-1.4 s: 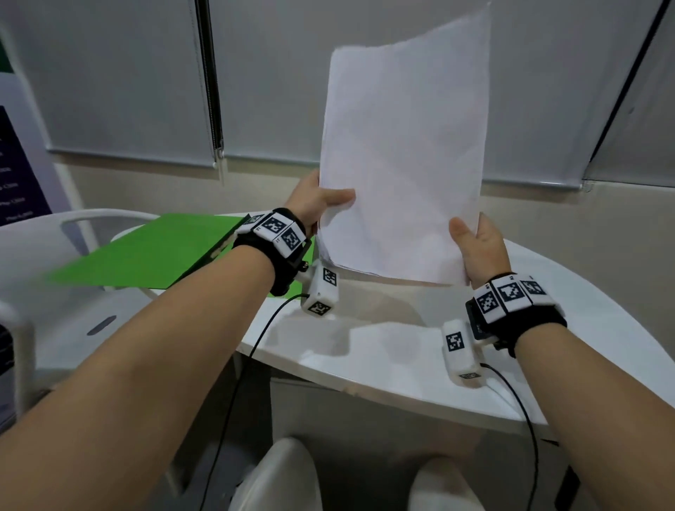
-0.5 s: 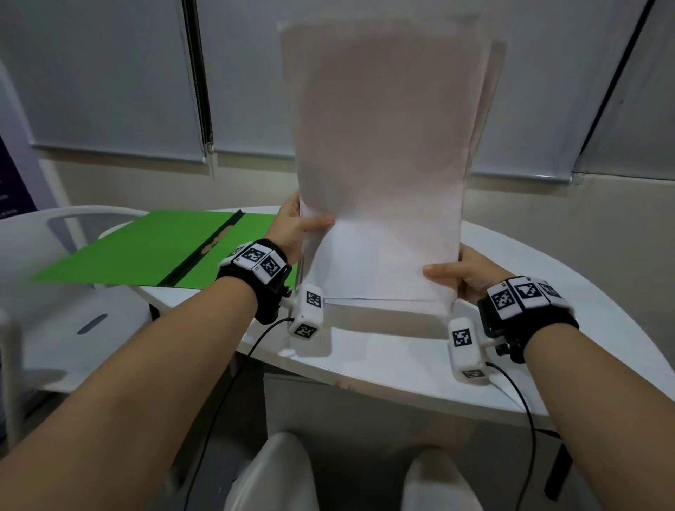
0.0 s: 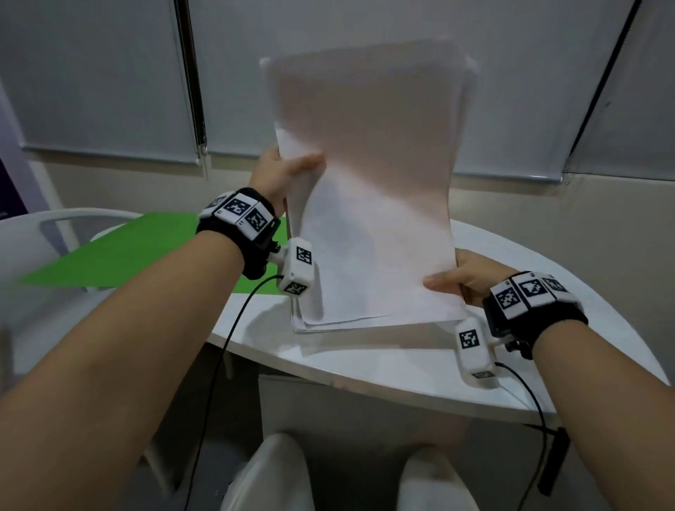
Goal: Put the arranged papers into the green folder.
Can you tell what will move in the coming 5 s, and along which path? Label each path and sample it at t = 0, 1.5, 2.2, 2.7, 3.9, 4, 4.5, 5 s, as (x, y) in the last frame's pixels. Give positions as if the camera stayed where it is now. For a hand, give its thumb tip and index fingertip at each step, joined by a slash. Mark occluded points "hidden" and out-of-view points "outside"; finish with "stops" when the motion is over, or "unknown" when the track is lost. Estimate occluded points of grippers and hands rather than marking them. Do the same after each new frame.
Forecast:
stack of white papers: (372, 195) (391, 195) (392, 195) (390, 189) (397, 137) (389, 163) (389, 195) (389, 200)
left hand: (322, 158)/(317, 151) (349, 178)/(341, 166) (344, 151)/(336, 123) (351, 228)/(347, 218) (344, 167)/(345, 158) (346, 174)/(341, 160) (344, 199)/(341, 185) (343, 188)/(342, 170)
right hand: (434, 293)/(410, 267) (434, 189)/(441, 189) (437, 183)/(443, 178) (417, 236)/(426, 239) (425, 262)/(426, 241) (422, 272)/(425, 251) (417, 293)/(420, 282) (417, 266)/(423, 251)

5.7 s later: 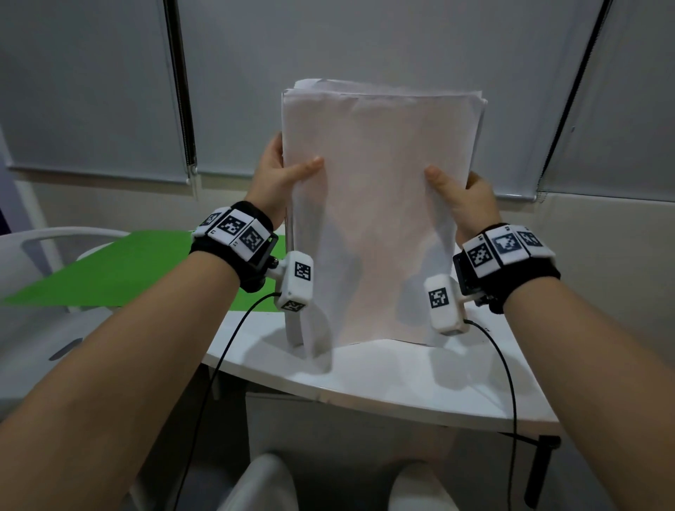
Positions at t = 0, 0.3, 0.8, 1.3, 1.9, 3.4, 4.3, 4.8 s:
stack of white papers: (377, 221) (378, 223) (376, 221) (377, 205) (376, 164) (336, 245) (340, 280) hidden
green folder with black spine: (172, 266) (172, 266) (172, 266) (172, 266) (172, 266) (250, 289) (324, 237) (336, 280)
left hand: (322, 164)/(315, 142) (323, 154)/(320, 149) (326, 188)/(319, 163) (334, 230)/(328, 214) (328, 198)/(329, 180) (222, 289)/(210, 278) (323, 234)/(329, 221) (339, 310)/(337, 297)
right hand: (426, 166)/(432, 170) (425, 164)/(435, 163) (422, 179)/(431, 178) (410, 248)/(414, 226) (409, 279)/(406, 266) (354, 282)/(366, 280) (361, 295)/(370, 290) (391, 279)/(399, 280)

